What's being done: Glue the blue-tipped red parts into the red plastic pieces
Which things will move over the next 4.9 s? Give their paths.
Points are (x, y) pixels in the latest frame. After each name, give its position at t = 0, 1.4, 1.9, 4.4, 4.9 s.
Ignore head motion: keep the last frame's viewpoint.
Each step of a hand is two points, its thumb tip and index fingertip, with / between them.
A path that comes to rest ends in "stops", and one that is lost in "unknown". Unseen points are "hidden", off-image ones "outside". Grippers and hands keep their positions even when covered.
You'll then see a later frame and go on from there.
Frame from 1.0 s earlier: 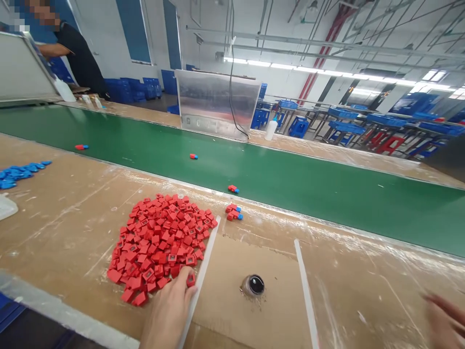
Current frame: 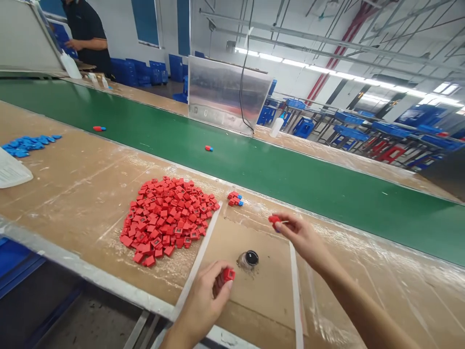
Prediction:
blue-tipped red part: (275, 220) (241, 288) (238, 299) hidden hidden
blue-tipped red part: (209, 148) (209, 148) (209, 148) (255, 172) (279, 232)
square red plastic piece: (228, 275) (237, 285) (238, 290) hidden hidden
left hand: (232, 280)/(234, 274) (239, 294)/(245, 285) (240, 299)/(247, 291) unknown
right hand: (276, 221)/(271, 217) (258, 285)/(251, 272) (250, 298)/(243, 293) (255, 170)/(252, 170) (283, 235)/(275, 224)

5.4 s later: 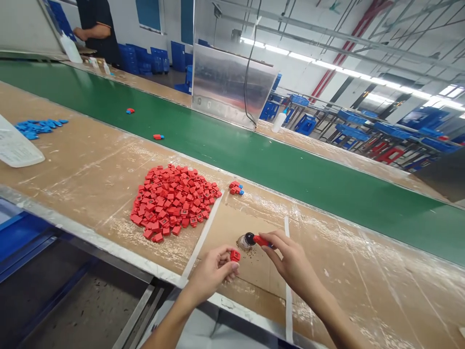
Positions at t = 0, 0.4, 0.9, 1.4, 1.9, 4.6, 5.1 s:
blue-tipped red part: (262, 241) (258, 242) (258, 246) (249, 261) (241, 269) hidden hidden
blue-tipped red part: (158, 137) (158, 137) (158, 137) (158, 137) (158, 137) (226, 162) (248, 200)
square red plastic piece: (235, 256) (236, 259) (237, 262) (237, 265) (235, 268) hidden hidden
left hand: (239, 262)/(239, 257) (241, 267)/(240, 264) (240, 272)/(241, 264) (241, 273)/(244, 266) (238, 275)/(244, 274) unknown
right hand: (265, 244)/(258, 238) (263, 245)/(256, 241) (261, 252)/(254, 243) (252, 268)/(246, 257) (249, 273)/(238, 271) (232, 179)/(229, 177) unknown

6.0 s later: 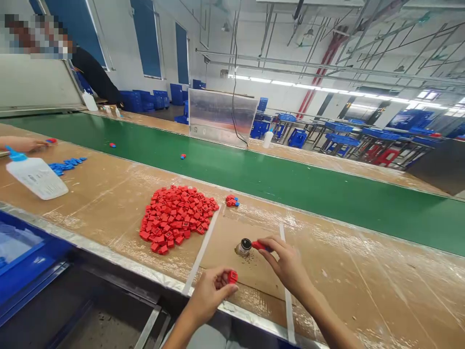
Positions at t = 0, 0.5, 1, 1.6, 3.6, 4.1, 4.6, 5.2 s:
blue-tipped red part: (259, 246) (253, 245) (253, 244) (244, 276) hidden hidden hidden hidden
blue-tipped red part: (183, 156) (183, 156) (183, 156) (183, 156) (183, 156) (183, 156) (224, 162) (260, 212)
square red plastic piece: hidden hidden hidden hidden (201, 232) (198, 247) (199, 255) (216, 246)
left hand: (238, 287)/(238, 277) (238, 288)/(238, 282) (238, 289)/(239, 280) (238, 288)/(242, 278) (204, 235)/(202, 232) (197, 248)/(198, 246) (198, 260)/(200, 255) (222, 249)/(221, 248)
right hand: (262, 249)/(258, 244) (256, 246)/(252, 244) (257, 245)/(252, 242) (248, 280)/(242, 271) unknown

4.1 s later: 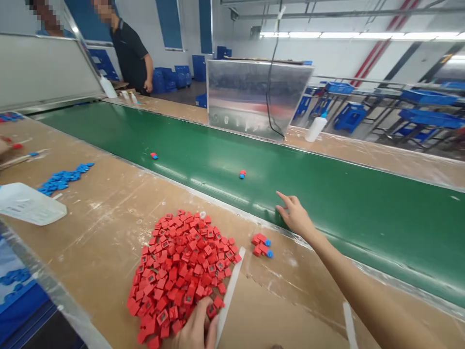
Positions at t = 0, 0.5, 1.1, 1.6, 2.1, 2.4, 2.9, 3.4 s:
blue-tipped red part: (242, 174) (258, 189) outside outside outside outside outside outside
square red plastic piece: (211, 310) (212, 321) outside outside outside outside outside outside
left hand: (209, 316)/(211, 304) (210, 334)/(214, 318) outside outside outside outside outside outside
right hand: (281, 207)/(280, 194) (258, 191)/(258, 189) outside outside outside outside outside outside

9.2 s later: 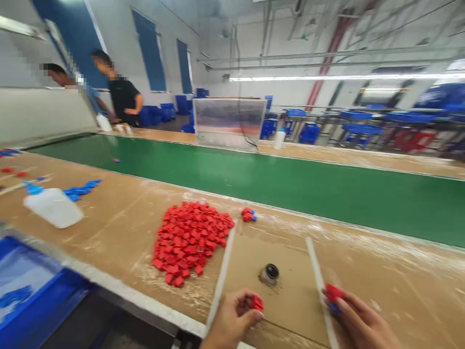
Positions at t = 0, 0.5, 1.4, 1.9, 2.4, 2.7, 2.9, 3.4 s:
blue-tipped red part: hidden (290, 271) (281, 271) (278, 297) (273, 307) (271, 315) (269, 316) (273, 311)
square red plastic piece: (257, 304) (258, 302) (260, 305) (263, 308) (263, 311) (263, 314) (261, 316) (263, 309)
left hand: (266, 313)/(262, 306) (264, 311)/(262, 310) (267, 313)/(265, 314) (267, 320)/(270, 309) (269, 321)/(274, 310) (267, 324)/(274, 321) (266, 323)/(272, 329) (270, 321)/(271, 308)

